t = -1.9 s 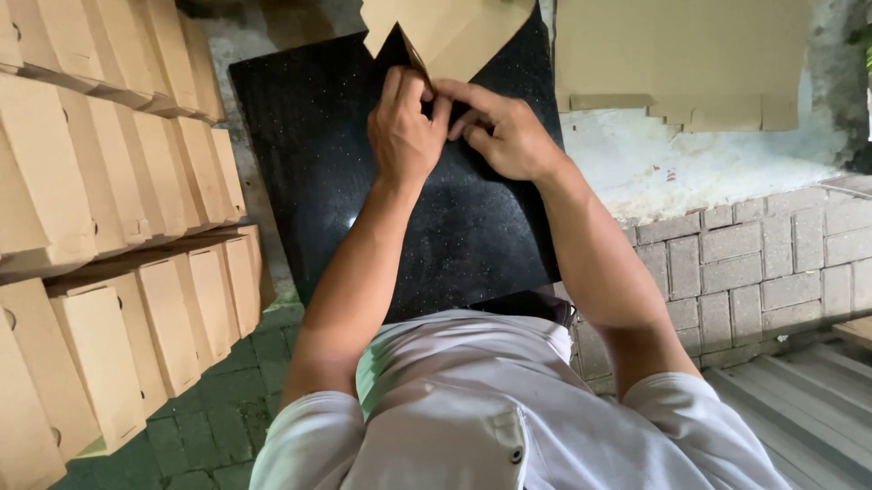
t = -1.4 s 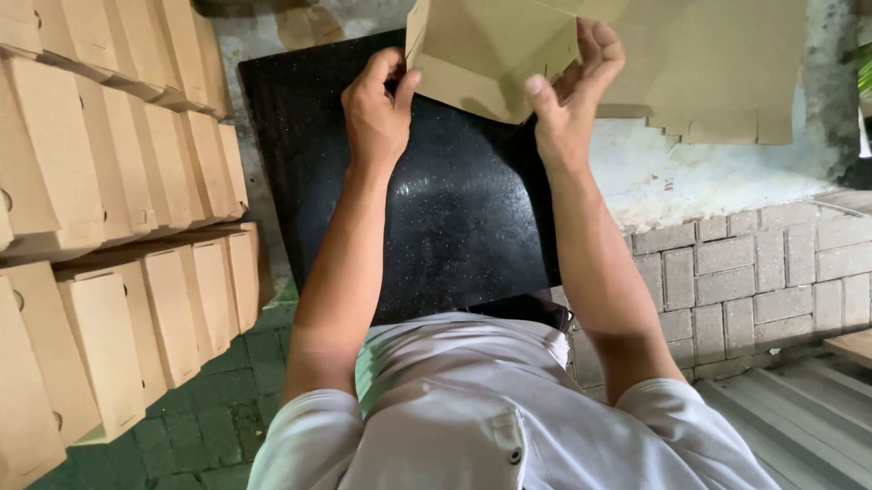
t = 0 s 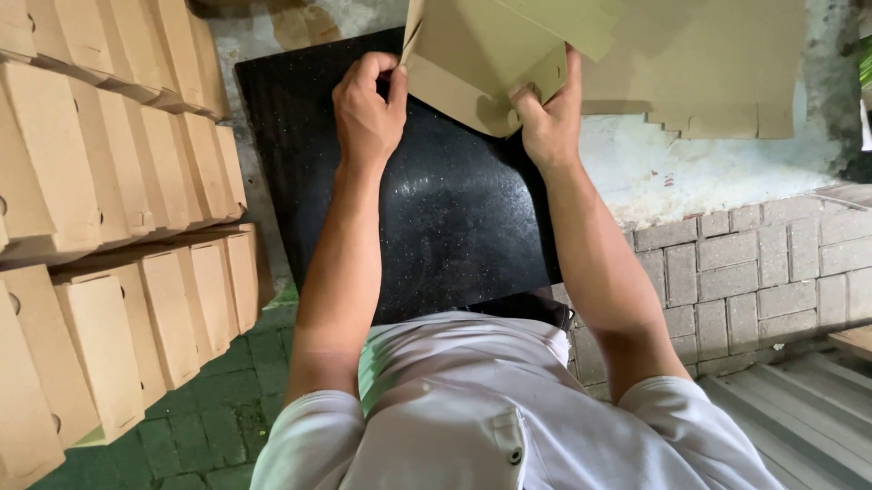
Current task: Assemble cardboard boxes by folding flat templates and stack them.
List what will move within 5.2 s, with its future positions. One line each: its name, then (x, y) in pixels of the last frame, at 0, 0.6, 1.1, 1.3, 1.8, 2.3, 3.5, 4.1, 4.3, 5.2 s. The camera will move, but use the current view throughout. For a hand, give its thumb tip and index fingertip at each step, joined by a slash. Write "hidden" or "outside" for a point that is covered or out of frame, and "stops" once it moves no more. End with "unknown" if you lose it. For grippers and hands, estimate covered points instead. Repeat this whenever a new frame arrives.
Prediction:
brown cardboard box with hinged lid: (488, 60) (470, 55) (435, 33) (436, 42) (442, 40) (438, 43) (428, 31) (427, 35) (447, 25) (517, 26)
left hand: (397, 66)/(394, 68) (381, 61)/(367, 81) outside/(532, 13) (499, 25)/(502, 25) (500, 53)/(501, 44) (491, 58)/(492, 46) (472, 45)/(451, 54) (474, 70)/(464, 73) (495, 71)/(484, 70) (486, 50)/outside
right hand: (520, 89)/(542, 40) (503, 82)/(582, 11) (526, 65)/(544, 39) (525, 42)/(520, 67) (509, 46)/(518, 73) (501, 53)/(512, 74) (492, 75)/(499, 37) (487, 68)/(473, 57) (502, 52)/(498, 59) (554, 24)/(539, 17)

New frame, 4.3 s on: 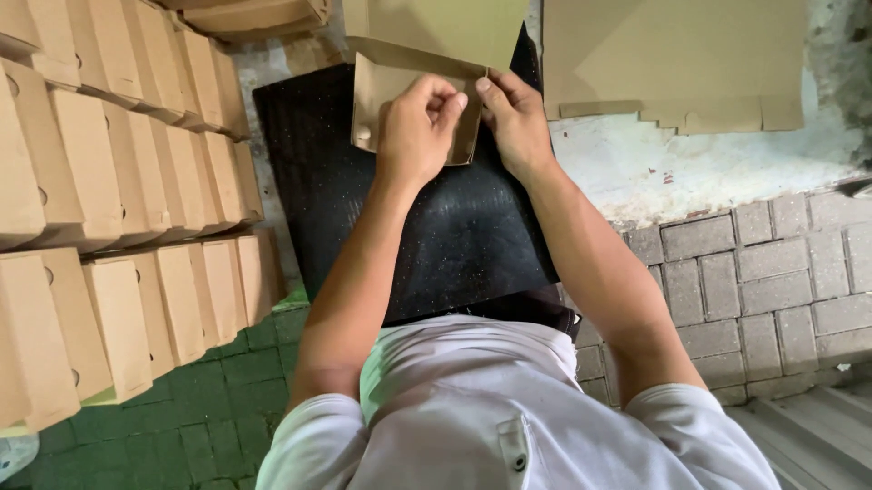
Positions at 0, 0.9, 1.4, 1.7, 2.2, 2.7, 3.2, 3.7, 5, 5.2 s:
brown cardboard box with hinged lid: (425, 68) (482, 65) (468, 51) (478, 53) (528, 102) (532, 103) (522, 91) (505, 50) (428, 108) (447, 113)
left hand: (468, 105)/(460, 105) (449, 90)/(391, 30) (452, 103)/(453, 109) (466, 122)/(453, 118) (463, 103)/(469, 97) (470, 99)/(472, 97) (469, 107)/(469, 109) (468, 107)/(462, 95) (377, 89)/(370, 55) (357, 94)/(394, 62)
right hand: (477, 87)/(474, 94) (521, 60)/(511, 54) (506, 79)/(518, 90) (510, 84)/(512, 76) (511, 96)/(495, 77) (523, 108)/(512, 87) (493, 100)/(484, 70) (495, 90)/(481, 67) (547, 50)/(546, 33) (548, 67)/(534, 67)

